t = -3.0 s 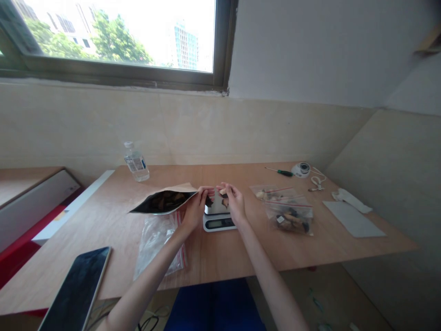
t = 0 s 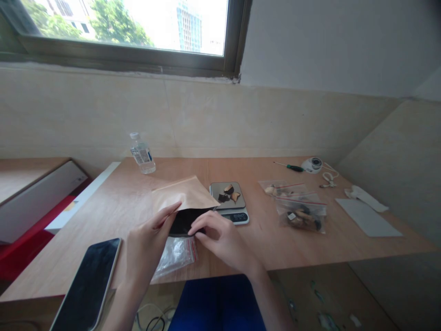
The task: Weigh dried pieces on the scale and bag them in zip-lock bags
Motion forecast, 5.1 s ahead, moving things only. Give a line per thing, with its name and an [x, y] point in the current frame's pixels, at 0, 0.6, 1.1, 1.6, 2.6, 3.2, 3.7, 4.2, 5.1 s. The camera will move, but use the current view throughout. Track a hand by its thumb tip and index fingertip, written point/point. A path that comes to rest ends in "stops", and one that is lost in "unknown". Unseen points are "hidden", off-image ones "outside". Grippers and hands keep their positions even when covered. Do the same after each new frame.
left hand: [175, 214]/[176, 204] [174, 210]/[174, 201] [181, 216]/[181, 205] [181, 220]/[185, 207] [180, 215]/[183, 205] [180, 210]/[182, 200] [182, 211]/[183, 202] [180, 222]/[184, 210] [170, 212]/[172, 202]
right hand: [199, 233]/[190, 236] [233, 202]/[228, 200] [190, 231]/[178, 224] unknown

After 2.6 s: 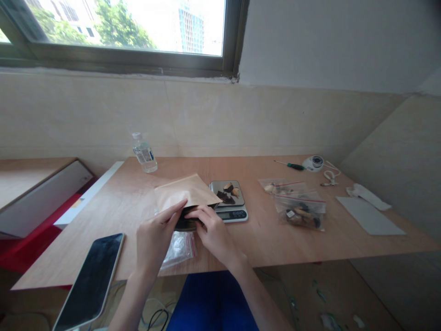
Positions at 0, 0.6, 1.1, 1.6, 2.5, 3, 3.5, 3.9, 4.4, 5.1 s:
brown paper pouch with red label: [185, 196] [187, 197] [187, 197] [186, 199] [183, 198] [186, 198] [186, 198] [179, 197] [177, 176] [178, 172]
left hand: [179, 211]/[182, 201] [179, 206]/[181, 197] [181, 207]/[182, 199] [179, 217]/[182, 206] [169, 207]/[171, 199] [179, 220]/[183, 209] [179, 219]/[183, 207] [164, 202]/[167, 194] [158, 156]/[155, 151] [192, 225]/[186, 230]
right hand: [199, 222]/[182, 218] [248, 206]/[249, 203] [225, 220]/[213, 218] unknown

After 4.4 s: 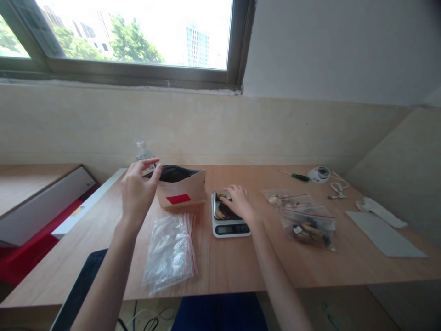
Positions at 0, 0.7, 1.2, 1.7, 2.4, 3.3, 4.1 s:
clear zip-lock bag: hidden [171, 243] [195, 249] [202, 240] [207, 242] [205, 238] [205, 240]
left hand: [160, 168]/[157, 162] [192, 239]/[185, 245] [201, 245]/[200, 256] [211, 256]/[211, 243] [190, 244]/[190, 247] [192, 235]/[188, 237] [193, 237]/[189, 239]
right hand: [222, 197]/[222, 193] [216, 270]/[206, 269] [205, 251]/[201, 243] [215, 243]/[206, 246] [235, 230]/[226, 235] [242, 208]/[238, 204] [245, 206]/[241, 200]

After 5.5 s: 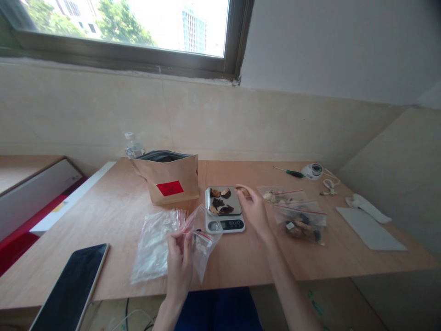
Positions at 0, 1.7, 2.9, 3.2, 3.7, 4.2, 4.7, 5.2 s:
clear zip-lock bag: [202, 239] [203, 226] [200, 233] [218, 236] [219, 247] [218, 246] [223, 244] [227, 243]
first batch of dried brown pieces: [220, 202] [203, 227] [203, 238] [218, 239] [222, 249] [218, 252] [223, 248] [227, 247]
left hand: [190, 234]/[187, 234] [192, 221]/[190, 221] [183, 231]/[185, 230] [195, 243]/[193, 224] [202, 238]/[206, 225] [194, 228]/[200, 231] [201, 228]/[203, 230] [204, 228]/[206, 227]
right hand: [239, 194]/[235, 186] [216, 190]/[209, 189] [209, 238]/[219, 207] [231, 230]/[222, 215] [234, 234]/[218, 217] [238, 223]/[227, 226] [246, 226]/[241, 226] [252, 227]/[246, 227]

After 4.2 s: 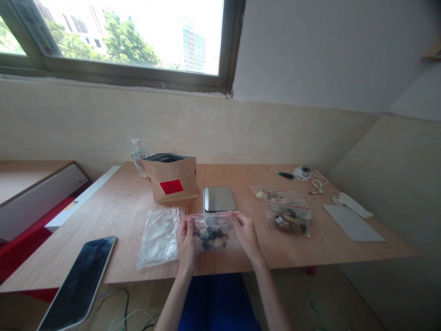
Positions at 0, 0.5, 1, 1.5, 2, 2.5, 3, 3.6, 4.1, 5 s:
clear zip-lock bag: [213, 233] [219, 233] [222, 233] [218, 223] [219, 232] [220, 235] [221, 236] [224, 236] [222, 232] [237, 234]
first batch of dried brown pieces: [213, 238] [219, 236] [222, 236] [216, 225] [220, 236] [221, 238] [223, 239] [226, 238] [223, 233] [239, 239]
left hand: [192, 218]/[198, 222] [199, 219]/[201, 222] [201, 220]/[203, 220] [197, 209]/[200, 207] [200, 218]/[204, 219] [202, 221]/[205, 221] [206, 224]/[207, 225] [217, 225]/[220, 228] [216, 225]/[217, 224] [215, 216]/[221, 226]
right hand: [230, 212]/[221, 217] [239, 218]/[235, 219] [244, 219]/[239, 220] [236, 213]/[232, 213] [239, 218]/[238, 219] [238, 219]/[237, 220] [239, 220]/[237, 217] [226, 222]/[224, 230] [225, 223]/[223, 227] [258, 223]/[253, 229]

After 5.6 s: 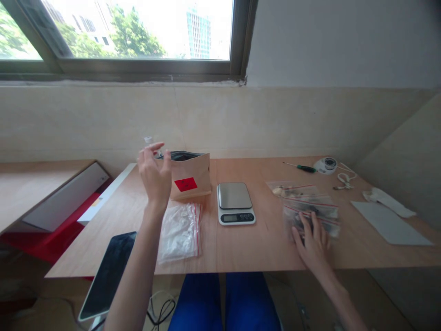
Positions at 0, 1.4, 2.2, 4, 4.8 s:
brown paper pouch with red label: [187, 176] [194, 197] [195, 195] [204, 200] [197, 196]
left hand: [170, 154]/[167, 148] [192, 199]/[197, 196] [186, 190]/[189, 189] [194, 195]/[197, 192] [187, 188]/[190, 188]
right hand: [296, 228]/[301, 215] [193, 207]/[186, 204] [234, 197]/[232, 184] [191, 201]/[188, 198] [228, 193]/[226, 187]

